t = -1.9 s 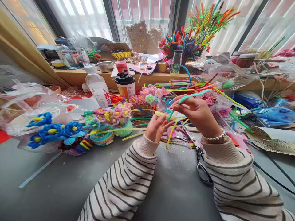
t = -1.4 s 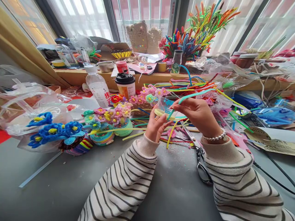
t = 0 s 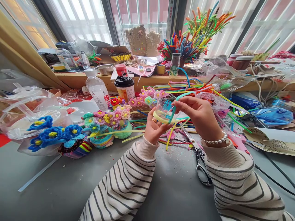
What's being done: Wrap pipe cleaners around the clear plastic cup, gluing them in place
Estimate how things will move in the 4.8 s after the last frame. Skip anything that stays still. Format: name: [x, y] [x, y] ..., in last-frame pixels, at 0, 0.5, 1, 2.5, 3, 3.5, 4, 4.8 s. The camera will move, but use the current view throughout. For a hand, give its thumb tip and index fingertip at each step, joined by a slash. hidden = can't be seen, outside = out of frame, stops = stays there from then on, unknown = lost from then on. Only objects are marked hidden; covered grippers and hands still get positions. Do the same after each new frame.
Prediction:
clear plastic cup with yellow-wrapped base: [164, 111] [163, 111] [163, 111] [164, 111] [166, 112] [166, 111] [172, 113] [172, 114]
teal pipe cleaner: [181, 96] [174, 101] [175, 96] [176, 99] [179, 98] [180, 99] [177, 108] [176, 109]
left hand: [171, 125]/[158, 109] [170, 124]/[156, 108] [171, 125]/[156, 108] [172, 127]/[156, 110] [173, 127]/[157, 109] [172, 126]/[158, 108] [173, 124]/[166, 114] [173, 122]/[168, 115]
right hand: [174, 105]/[175, 107] [175, 106]/[173, 100] [177, 107]/[174, 99] [170, 110]/[173, 113] [173, 108]/[176, 113] stops

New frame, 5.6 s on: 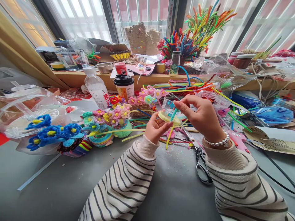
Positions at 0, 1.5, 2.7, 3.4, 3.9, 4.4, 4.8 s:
teal pipe cleaner: [177, 109] [175, 110] [176, 108] [173, 107] [172, 107] [177, 105] [180, 102]
left hand: [172, 123]/[165, 113] [165, 116]/[163, 113] [164, 115]/[160, 111] [162, 115]/[160, 112] [168, 119]/[161, 110] [164, 119]/[167, 111] [162, 118]/[165, 112]
right hand: [174, 104]/[179, 111] [173, 106]/[174, 110] [175, 104]/[176, 106] [172, 105]/[173, 107] [173, 105]/[171, 108] [187, 103]/[179, 97] [194, 105]/[194, 106]

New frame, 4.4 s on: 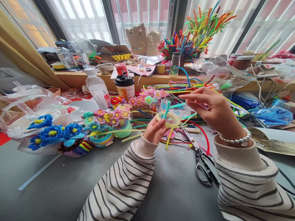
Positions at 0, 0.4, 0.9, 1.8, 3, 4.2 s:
teal pipe cleaner: [177, 106] [180, 103] [180, 109] [187, 100] [177, 109] [180, 107]
left hand: [165, 119]/[167, 112] [162, 118]/[165, 112] [165, 118]/[163, 113] [167, 121]/[168, 115] [169, 122]/[162, 116] [164, 115]/[159, 113]
right hand: [187, 104]/[179, 98] [194, 106]/[194, 107] [195, 107]/[190, 109] [205, 96]/[199, 96] [181, 109]/[175, 108] [182, 108]/[180, 106]

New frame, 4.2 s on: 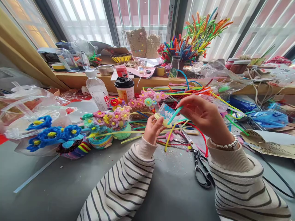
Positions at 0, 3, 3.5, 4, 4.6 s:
clear plastic cup with yellow-wrapped base: [166, 116] [153, 112] [159, 111] [162, 113] [164, 115]
teal pipe cleaner: [179, 110] hidden hidden hidden [195, 140]
left hand: [164, 117]/[159, 115] [149, 115]/[164, 114] [151, 115]/[161, 111] [166, 123]/[150, 111] [171, 125]/[155, 111]

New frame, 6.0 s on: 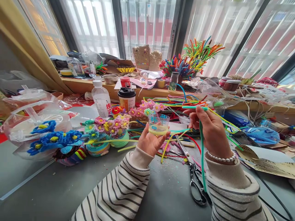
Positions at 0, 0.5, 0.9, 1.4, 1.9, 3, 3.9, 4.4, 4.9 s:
teal pipe cleaner: [201, 132] [220, 133] [199, 129] [174, 134] [169, 134] [166, 133] [169, 133] [170, 134] [174, 141]
left hand: [149, 122]/[160, 122] [154, 129]/[164, 125] [147, 127]/[163, 126] [153, 129]/[164, 123] [154, 125]/[162, 120] [161, 131]/[156, 120] [155, 128]/[159, 126] [153, 127]/[157, 124] [154, 131]/[154, 123]
right hand: [198, 108]/[188, 116] [224, 111]/[215, 120] [191, 129]/[187, 131] [170, 137]/[167, 140] [170, 135]/[169, 140] [166, 134]/[166, 140] [171, 132]/[176, 137] [170, 130]/[174, 145] [173, 135]/[174, 151]

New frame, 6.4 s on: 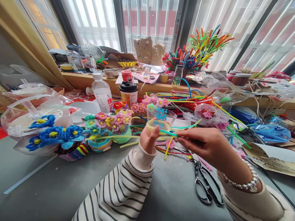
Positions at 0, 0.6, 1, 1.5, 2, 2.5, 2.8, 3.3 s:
teal pipe cleaner: [175, 135] [178, 132] [180, 135] [180, 120] [175, 130] [177, 126] [176, 135] [182, 128]
left hand: [157, 126]/[158, 119] [156, 124]/[158, 118] [152, 122]/[157, 117] [155, 123]/[156, 118] [154, 123]/[158, 120] [155, 124]/[155, 118] [152, 122]/[157, 118] [156, 123]/[160, 117]
right hand: [181, 140]/[175, 139] [183, 136]/[180, 137] [184, 136]/[183, 143] [186, 125]/[183, 124] [180, 133]/[175, 132] [182, 128]/[178, 127] [180, 135]/[178, 139] [180, 132]/[175, 130]

